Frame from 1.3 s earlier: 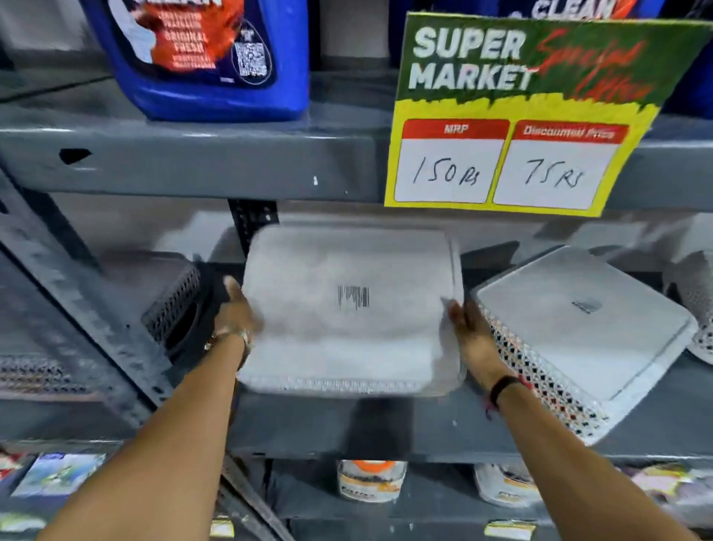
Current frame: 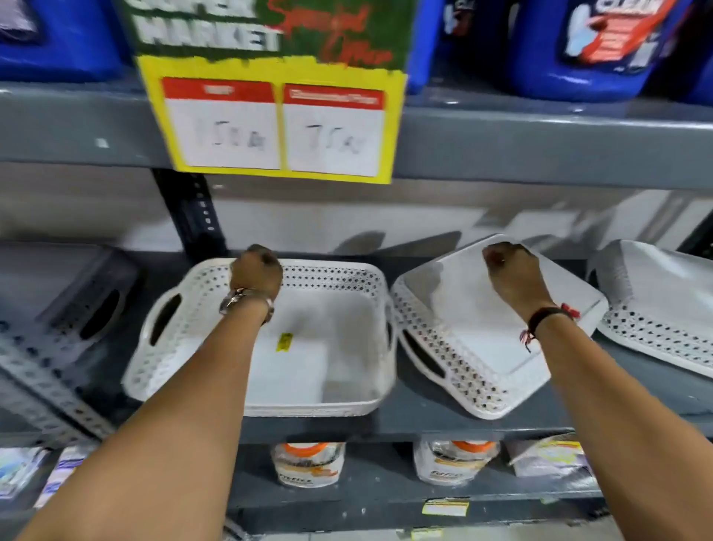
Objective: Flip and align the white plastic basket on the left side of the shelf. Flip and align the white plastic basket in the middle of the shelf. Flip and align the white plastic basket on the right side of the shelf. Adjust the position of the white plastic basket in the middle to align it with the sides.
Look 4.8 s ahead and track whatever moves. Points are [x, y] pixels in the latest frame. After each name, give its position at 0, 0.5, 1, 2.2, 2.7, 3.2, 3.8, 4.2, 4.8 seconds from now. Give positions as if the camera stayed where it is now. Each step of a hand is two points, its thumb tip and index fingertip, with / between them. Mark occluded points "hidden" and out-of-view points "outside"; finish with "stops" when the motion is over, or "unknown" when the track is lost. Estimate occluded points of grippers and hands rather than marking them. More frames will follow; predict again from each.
white perforated plastic basket: [490, 326] [508, 322] [567, 247] [528, 338] [523, 336] [523, 336] [523, 336] [523, 336] [518, 342]
white perforated plastic basket: [660, 303] [660, 303] [660, 303] [660, 303] [654, 328] [705, 307] [679, 344] [702, 336] [702, 336]
left hand: [266, 260]/[270, 258] [420, 296]/[403, 310] [395, 225]/[385, 245] [512, 253]/[492, 240] [633, 260]/[606, 268] [620, 261]/[629, 271] [658, 327]/[662, 332] [557, 288]/[535, 258] [411, 316]/[399, 291]
right hand: [488, 245]/[487, 260] [561, 261]/[551, 272] [684, 234]/[635, 235] outside unknown

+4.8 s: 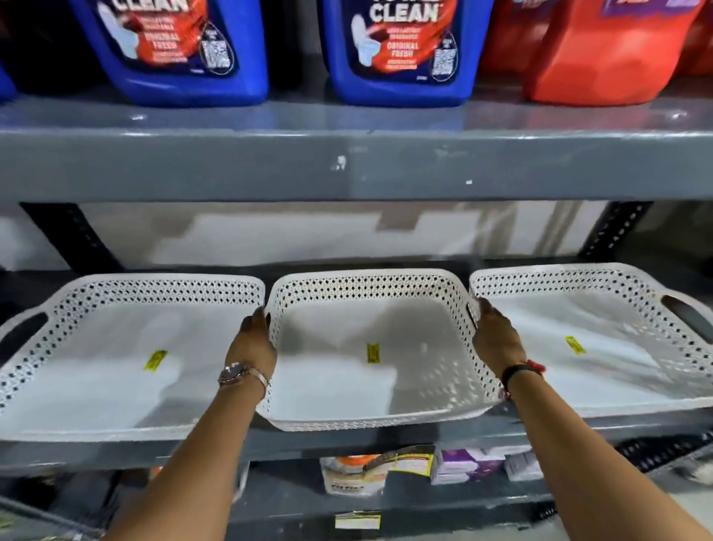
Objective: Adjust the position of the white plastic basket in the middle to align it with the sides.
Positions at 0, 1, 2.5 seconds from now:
white perforated plastic basket: [373, 350] [374, 325] [375, 352]
left hand: [260, 328]/[257, 303] [266, 315]/[264, 283] [259, 340]/[257, 301]
right hand: [482, 322]/[481, 297] [483, 307]/[471, 275] [492, 333]/[480, 293]

